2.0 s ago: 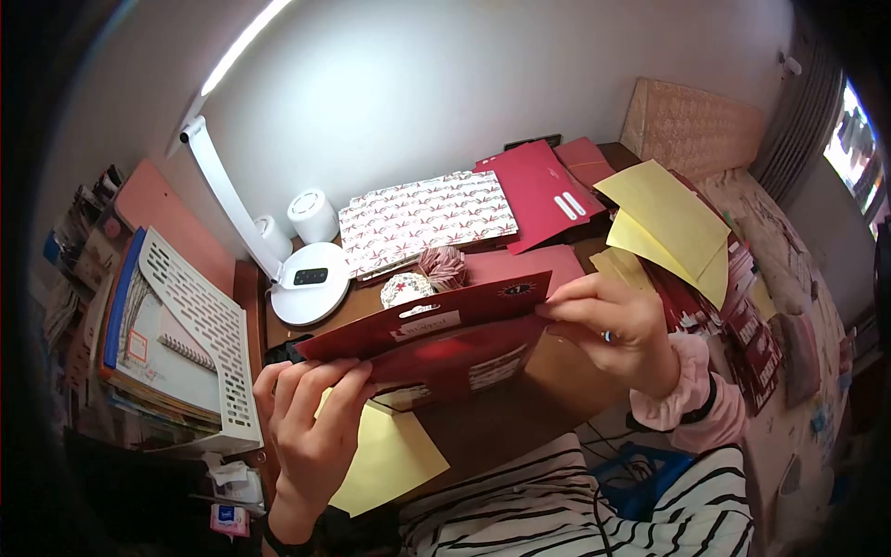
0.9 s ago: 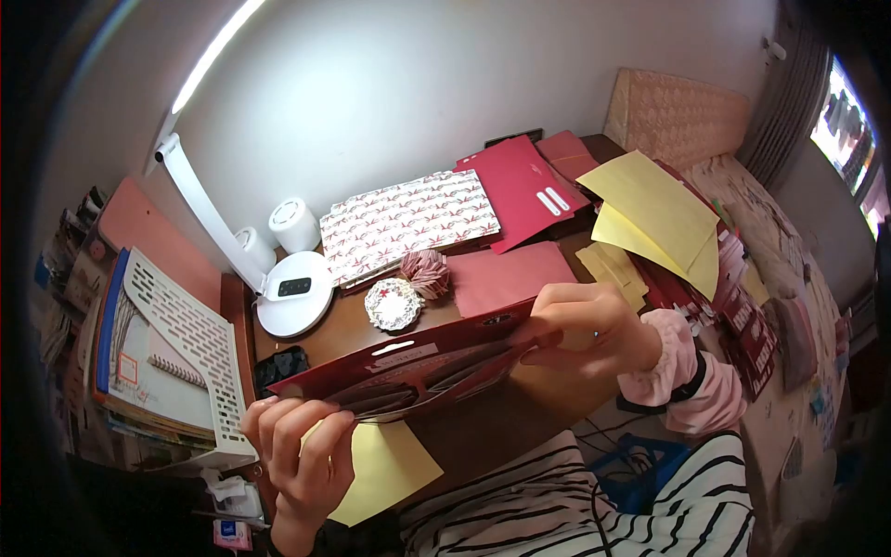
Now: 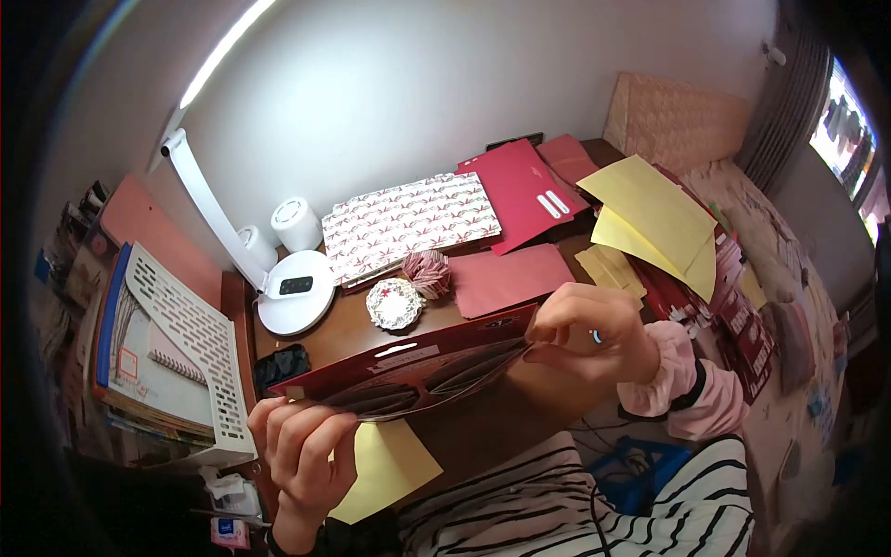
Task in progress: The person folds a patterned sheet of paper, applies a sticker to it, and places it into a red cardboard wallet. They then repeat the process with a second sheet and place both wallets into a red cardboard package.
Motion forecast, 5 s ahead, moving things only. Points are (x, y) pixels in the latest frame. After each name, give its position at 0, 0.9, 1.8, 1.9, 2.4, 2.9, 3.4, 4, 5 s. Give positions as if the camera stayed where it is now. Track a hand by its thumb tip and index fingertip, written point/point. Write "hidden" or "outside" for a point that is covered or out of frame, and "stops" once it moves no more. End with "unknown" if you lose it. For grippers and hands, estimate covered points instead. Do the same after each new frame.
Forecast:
left hand: (342, 419)/(342, 419) (325, 396)/(289, 383) (317, 401)/(297, 392) (317, 401)/(295, 396) (318, 396)/(283, 381) (316, 383)/(289, 375) (321, 392)/(316, 375) (321, 402)/(315, 386) (327, 398)/(318, 388)
right hand: (529, 358)/(528, 336) (516, 357)/(520, 342) (513, 346)/(530, 338) (512, 346)/(532, 340) (510, 339)/(530, 330) (506, 338)/(523, 312) (510, 353)/(504, 325) (515, 347)/(502, 321) (512, 331)/(498, 318)

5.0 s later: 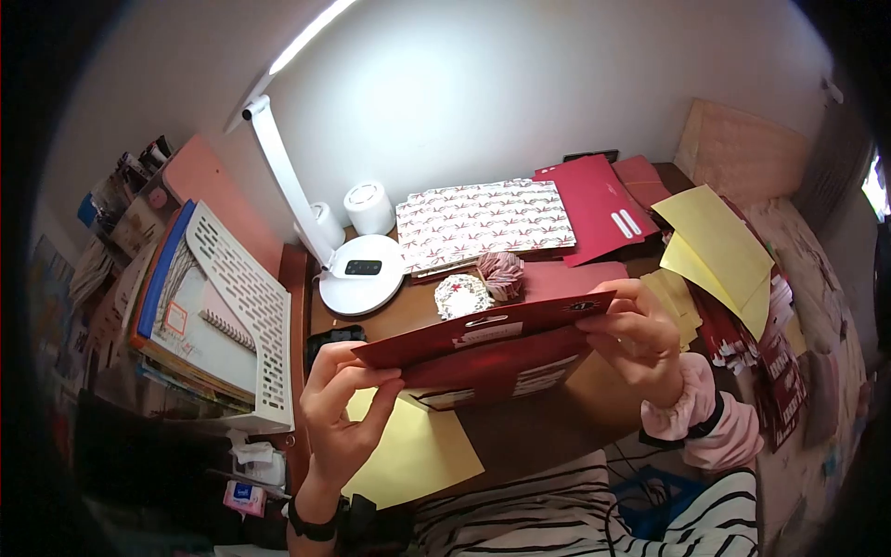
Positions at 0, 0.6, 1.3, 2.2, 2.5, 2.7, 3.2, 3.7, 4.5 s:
red cardboard package: (489, 356) (489, 360) (490, 365) (495, 364) (493, 362) (492, 360) (494, 367) stops
left hand: (394, 384)/(389, 373) (401, 382)/(393, 368) (402, 378)/(356, 355) (406, 375)/(378, 359) (404, 372)/(396, 359) (405, 371)/(397, 357) (413, 376)/(391, 373) (413, 380)/(362, 352) (412, 381)/(399, 358)
right hand: (586, 343)/(578, 328) (580, 351)/(582, 336) (578, 359)/(580, 329) (583, 362)/(621, 314) (584, 361)/(608, 326) (576, 355)/(576, 340) (572, 366)/(591, 347) (571, 369)/(576, 350) (566, 363)/(564, 345)

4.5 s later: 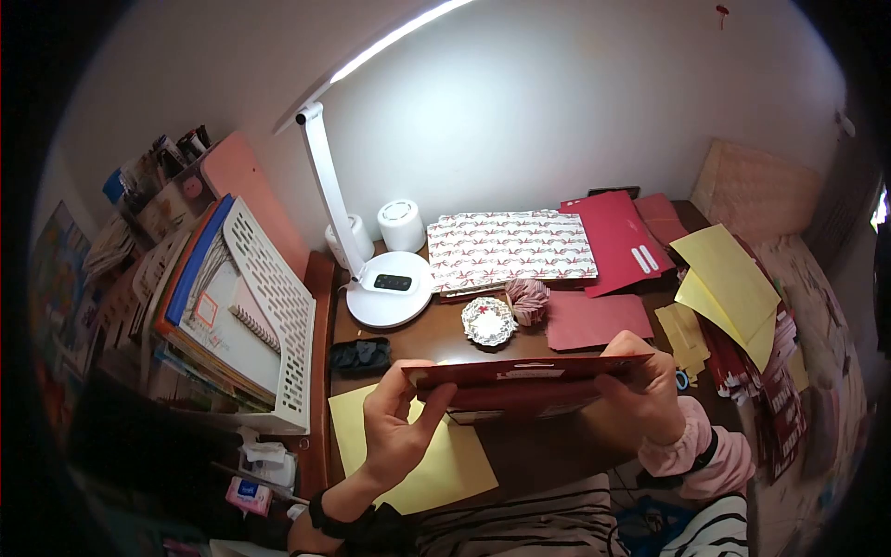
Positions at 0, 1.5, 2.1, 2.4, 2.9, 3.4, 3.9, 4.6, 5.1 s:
red cardboard package: (525, 390) (525, 384) (524, 383) (521, 383) (520, 380) (521, 383) (525, 384) (515, 375) (517, 373)
left hand: (448, 393)/(438, 370) (449, 392)/(439, 365) (448, 393)/(438, 365) (446, 392)/(438, 365) (455, 397)/(448, 368) (459, 401)/(457, 378) (460, 400)/(463, 372) (465, 400)/(468, 363) (476, 416)/(471, 363)
right hand: (591, 383)/(591, 367) (606, 377)/(584, 346) (587, 377)/(573, 353) (569, 380)/(561, 360) (571, 376)/(559, 356) (560, 386)/(554, 362) (609, 373)/(695, 297) (528, 416)/(498, 385) (517, 416)/(491, 384)

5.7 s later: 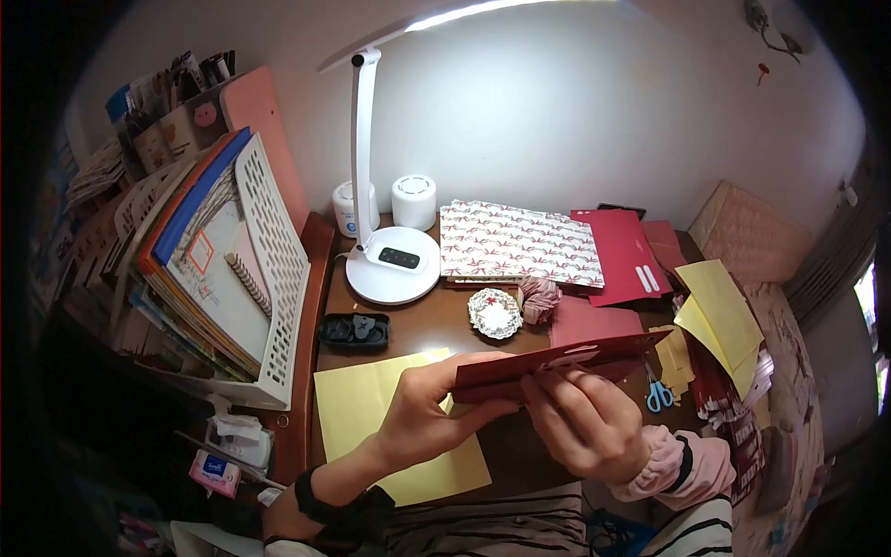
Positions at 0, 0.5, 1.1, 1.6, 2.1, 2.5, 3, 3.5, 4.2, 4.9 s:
red cardboard package: (554, 369) (555, 379) (555, 382) (560, 393) (554, 399) (555, 397) (564, 398) (573, 361) (573, 371) (580, 369)
left hand: (505, 410)/(507, 363) (511, 419)/(515, 375) (510, 417)/(517, 377) (516, 428)/(524, 374) (515, 427)/(530, 396) (518, 422)/(532, 393) (513, 429)/(533, 393) (503, 412)/(515, 375) (495, 418)/(518, 378) (492, 419)/(511, 381)
right hand: (552, 424)/(527, 380) (555, 434)/(535, 390) (571, 412)/(563, 387) (583, 424)/(573, 399) (581, 425)/(571, 399) (579, 417)/(580, 396) (558, 446)/(536, 430) (535, 427)/(511, 398) (515, 438)/(493, 407) (524, 432)/(506, 397)

